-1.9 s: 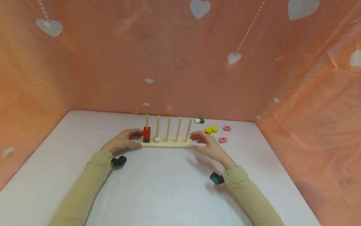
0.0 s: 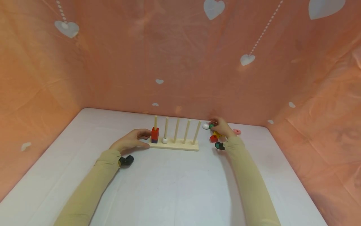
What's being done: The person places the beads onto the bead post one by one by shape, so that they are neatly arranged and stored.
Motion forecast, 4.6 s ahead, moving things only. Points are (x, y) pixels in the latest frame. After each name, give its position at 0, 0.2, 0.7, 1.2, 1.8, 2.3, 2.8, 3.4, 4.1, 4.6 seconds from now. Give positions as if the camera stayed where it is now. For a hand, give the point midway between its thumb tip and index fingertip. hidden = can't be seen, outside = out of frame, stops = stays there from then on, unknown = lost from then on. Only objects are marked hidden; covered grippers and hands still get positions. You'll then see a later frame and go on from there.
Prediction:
green round bead: (212, 126) (212, 126) (215, 120) (216, 110) (196, 105) (177, 107) (167, 113) (167, 116) (166, 123) (166, 131)
right hand: (208, 125) (208, 126) (211, 121) (213, 110) (192, 105) (174, 108) (164, 113) (163, 116) (164, 121) (163, 130)

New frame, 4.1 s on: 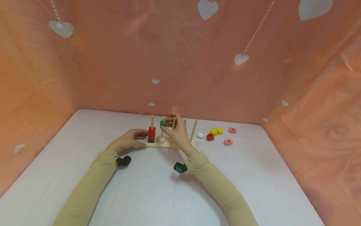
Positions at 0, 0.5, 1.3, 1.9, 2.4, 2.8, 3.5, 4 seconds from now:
green round bead: (163, 123) (162, 131) (162, 134) stops
right hand: (161, 121) (160, 130) (163, 134) (180, 139) (204, 139) (203, 140) (198, 135) (196, 136)

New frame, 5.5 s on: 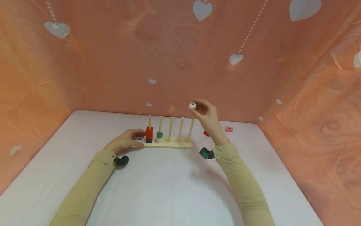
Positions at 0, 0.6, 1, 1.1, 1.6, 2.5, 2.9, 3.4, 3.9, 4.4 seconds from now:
white round bead: (192, 105) (166, 109) (163, 111) (163, 111) (161, 113) (161, 117) (161, 119) (160, 126) (160, 130) (159, 130)
right hand: (189, 106) (162, 109) (159, 112) (158, 112) (157, 113) (157, 117) (158, 119) (158, 125) (158, 129) (160, 129)

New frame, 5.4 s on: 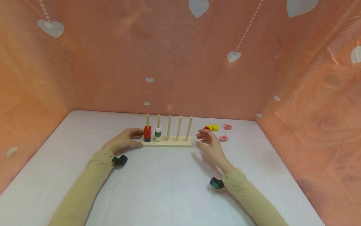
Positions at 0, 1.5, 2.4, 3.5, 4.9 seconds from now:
red flat bead: (206, 129) (202, 129) (202, 130) (196, 108) (177, 109)
right hand: (195, 137) (200, 129) (199, 131) (193, 108) (173, 109)

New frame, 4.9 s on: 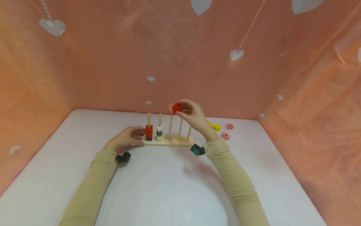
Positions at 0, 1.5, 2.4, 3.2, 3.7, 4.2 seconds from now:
red flat bead: (177, 109) (171, 121) (169, 135) stops
right hand: (173, 108) (169, 120) (168, 135) (175, 136) (191, 142) (211, 138)

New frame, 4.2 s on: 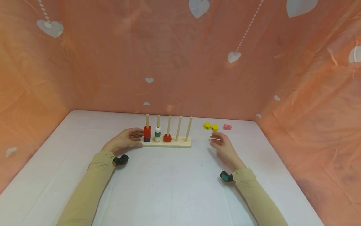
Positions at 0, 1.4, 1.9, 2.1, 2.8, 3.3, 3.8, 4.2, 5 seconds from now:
yellow bead: (215, 127) (213, 127) (212, 129) (212, 129) (213, 124) (203, 110) (183, 108) (171, 112) (170, 113)
right hand: (209, 139) (212, 125) (210, 127) (209, 128) (209, 123) (199, 109) (181, 108) (168, 111) (166, 112)

